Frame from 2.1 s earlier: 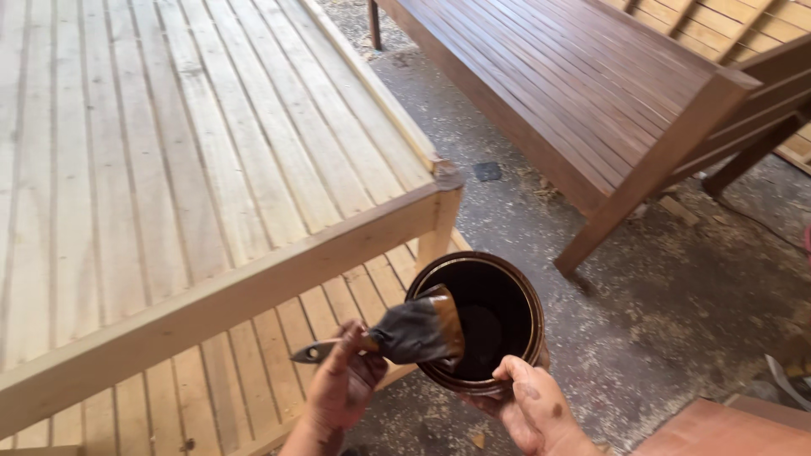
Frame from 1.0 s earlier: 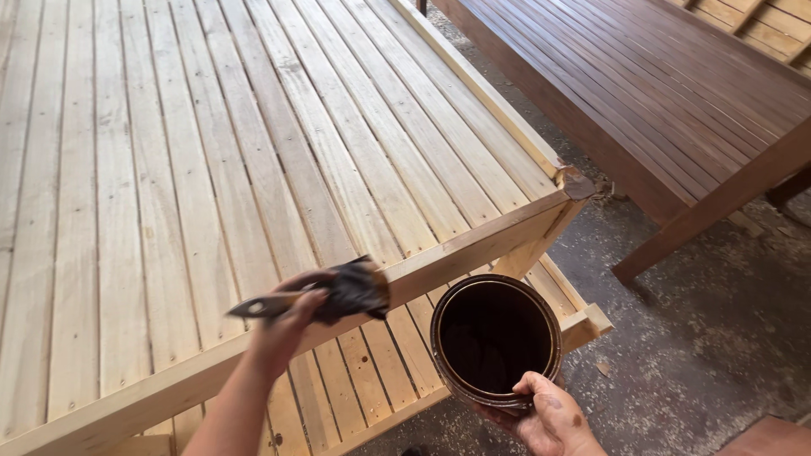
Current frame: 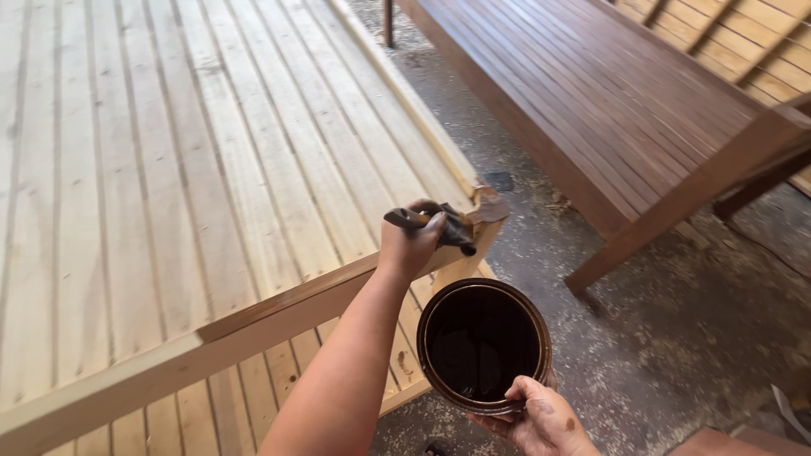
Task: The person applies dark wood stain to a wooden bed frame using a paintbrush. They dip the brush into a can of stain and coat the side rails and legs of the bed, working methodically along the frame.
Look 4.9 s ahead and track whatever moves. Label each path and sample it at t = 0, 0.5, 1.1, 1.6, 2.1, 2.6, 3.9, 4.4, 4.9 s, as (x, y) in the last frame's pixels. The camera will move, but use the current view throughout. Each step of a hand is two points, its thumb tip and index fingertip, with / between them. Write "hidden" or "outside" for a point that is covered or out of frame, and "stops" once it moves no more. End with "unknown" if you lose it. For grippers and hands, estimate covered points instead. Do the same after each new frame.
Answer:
paintbrush with dark cloth-wrapped head: (433, 224) (222, 312) (70, 420) (62, 431) outside outside outside outside outside
open can of dark wood stain: (484, 347) (395, 370) (331, 411) (314, 407) (266, 421) (230, 430) outside outside outside
left hand: (444, 214)/(443, 209) (231, 301)/(230, 292) (92, 411)/(111, 390) (73, 446)/(87, 411) (12, 455)/(25, 432) outside outside outside outside
right hand: (512, 393)/(502, 386) (420, 416)/(413, 408) outside/(347, 449) (343, 444)/(338, 432) (299, 455)/(298, 444) outside/(282, 430) outside/(219, 442) (217, 448)/outside outside

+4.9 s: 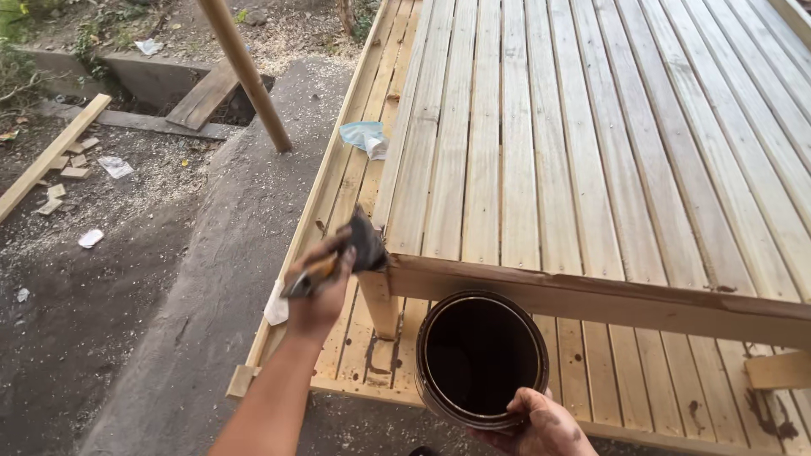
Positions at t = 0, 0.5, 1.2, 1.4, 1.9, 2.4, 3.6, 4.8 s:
paintbrush with dark cloth-wrapped head: (340, 258) (337, 250) (327, 238) (325, 237) (316, 262) (315, 258) (325, 270) (322, 275)
open can of dark wood stain: (483, 361) (466, 367) (463, 368) (462, 367) (463, 369) (460, 367) (447, 368) (439, 357)
left hand: (350, 255)/(349, 237) (346, 242)/(345, 229) (339, 226)/(339, 213) (336, 228)/(338, 218) (324, 255)/(326, 240) (320, 252)/(321, 238) (341, 266)/(345, 250) (341, 269)/(348, 256)
right hand: (513, 405)/(503, 393) (500, 403)/(498, 411) (491, 414)/(486, 410) (494, 411)/(488, 411) (495, 413)/(488, 413) (491, 410)/(484, 413) (476, 410)/(468, 413) (467, 395)/(456, 399)

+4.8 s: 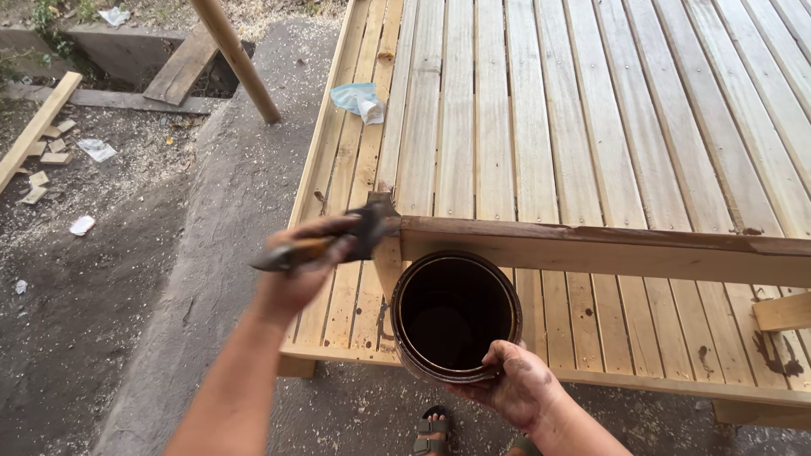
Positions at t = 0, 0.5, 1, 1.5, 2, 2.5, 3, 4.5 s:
paintbrush with dark cloth-wrapped head: (333, 242) (310, 227) (305, 203) (454, 213) (741, 234) outside outside (417, 230)
open can of dark wood stain: (456, 318) (453, 322) (462, 326) (514, 342) (651, 371) outside outside (554, 331)
left hand: (353, 235)/(359, 221) (326, 218)/(329, 208) (324, 199)/(325, 184) (472, 212)/(473, 196) (766, 237)/(769, 218) outside outside (441, 222)/(438, 204)
right hand: (488, 353)/(477, 357) (485, 359)/(482, 362) (494, 364)/(485, 365) (539, 388)/(526, 380) (680, 426)/(665, 410) outside outside (587, 377)/(569, 372)

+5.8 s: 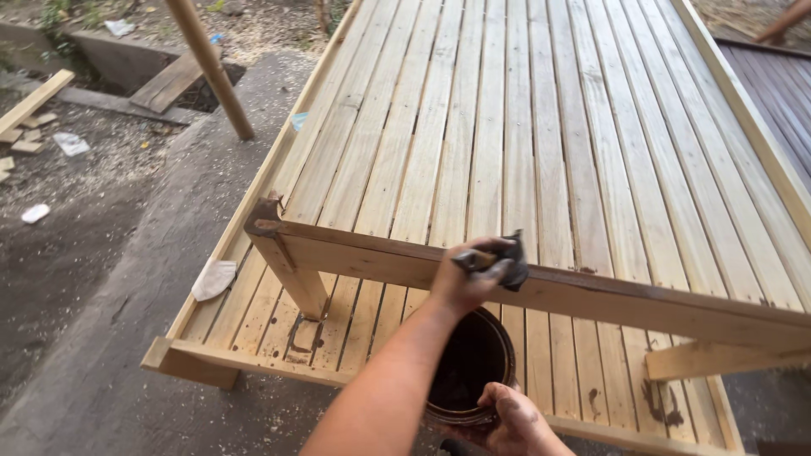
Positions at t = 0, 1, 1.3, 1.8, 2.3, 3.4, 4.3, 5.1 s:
paintbrush with dark cloth-wrapped head: (490, 262) (242, 212) (198, 215) (242, 231) (251, 229) (198, 238) (492, 432) (744, 446)
open can of dark wood stain: (466, 367) (333, 325) (300, 321) (283, 321) (284, 326) (296, 333) (500, 446) outside
left hand: (506, 268)/(511, 250) (252, 200)/(252, 188) (211, 215)/(217, 204) (251, 220)/(257, 211) (265, 227)/(273, 213) (221, 240)/(225, 219) (484, 433)/(500, 421) (761, 449)/(772, 448)
right hand: (491, 386)/(489, 387) (399, 368)/(395, 364) (374, 369)/(370, 364) (367, 368)/(360, 368) (358, 372)/(351, 378) (369, 376)/(361, 375) outside/(534, 448) outside

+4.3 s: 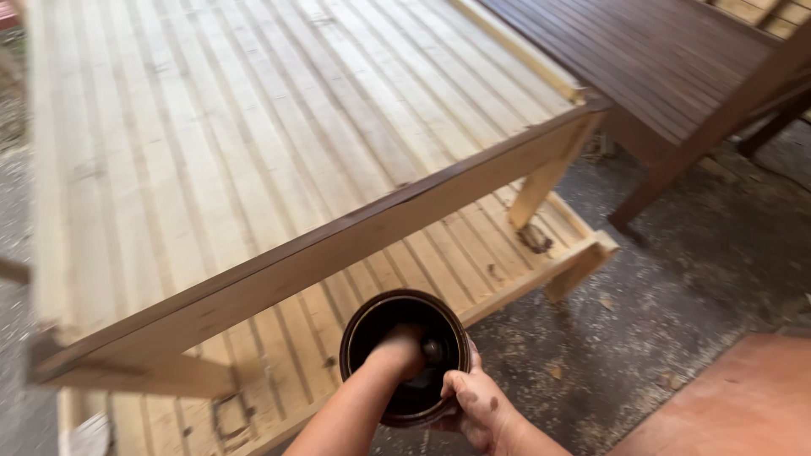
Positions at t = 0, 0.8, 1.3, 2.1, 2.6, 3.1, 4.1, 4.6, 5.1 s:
paintbrush with dark cloth-wrapped head: (431, 351) (569, 226) (559, 214) (562, 200) (561, 177) (567, 189) (548, 192) (526, 220) (535, 193)
open can of dark wood stain: (405, 357) (629, 247) (647, 184) (641, 157) (621, 170) (615, 181) stops
left hand: (425, 357)/(432, 338) (577, 221)/(584, 215) (553, 204)/(556, 209) (567, 194)/(543, 188) (564, 181)/(569, 166) (568, 190)/(578, 177) (552, 198)/(554, 182) (528, 228)/(528, 215) (535, 204)/(539, 193)
right hand: (442, 389)/(460, 336) (621, 296)/(602, 300) (647, 235)/(628, 231) (620, 186)/(602, 181) (592, 164)/(587, 171) (577, 141)/(579, 128) (552, 172)/(580, 141) (536, 220)/(554, 182) (535, 221)/(551, 186)

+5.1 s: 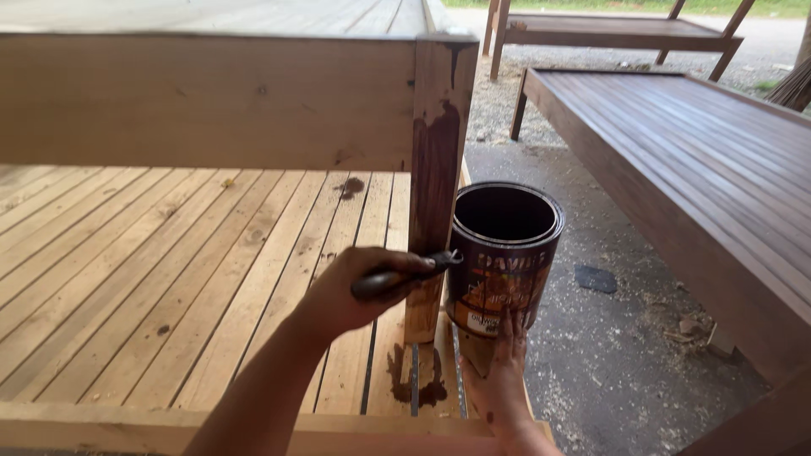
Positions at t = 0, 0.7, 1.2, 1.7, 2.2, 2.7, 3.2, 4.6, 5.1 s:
paintbrush with dark cloth-wrapped head: (412, 270) (419, 272) (413, 294) (408, 378) (383, 286) (385, 366) (376, 328) (531, 271) (465, 265)
open can of dark wood stain: (503, 260) (503, 260) (503, 260) (503, 260) (503, 260) (503, 260) (503, 260) (538, 272) (549, 267)
left hand: (408, 292)/(417, 271) (419, 278)/(445, 270) (406, 320)/(440, 291) (401, 402)/(421, 381) (384, 293)/(398, 283) (403, 364)/(406, 329) (370, 326)/(375, 315) (529, 285)/(536, 277) (395, 269)/(410, 268)
right hand: (463, 356)/(510, 307) (462, 357)/(508, 309) (458, 362)/(502, 309) (462, 361)/(502, 311) (460, 358)/(500, 307) (462, 358)/(497, 307) (481, 269)/(527, 225) (505, 335)/(527, 316) (513, 317)/(539, 294)

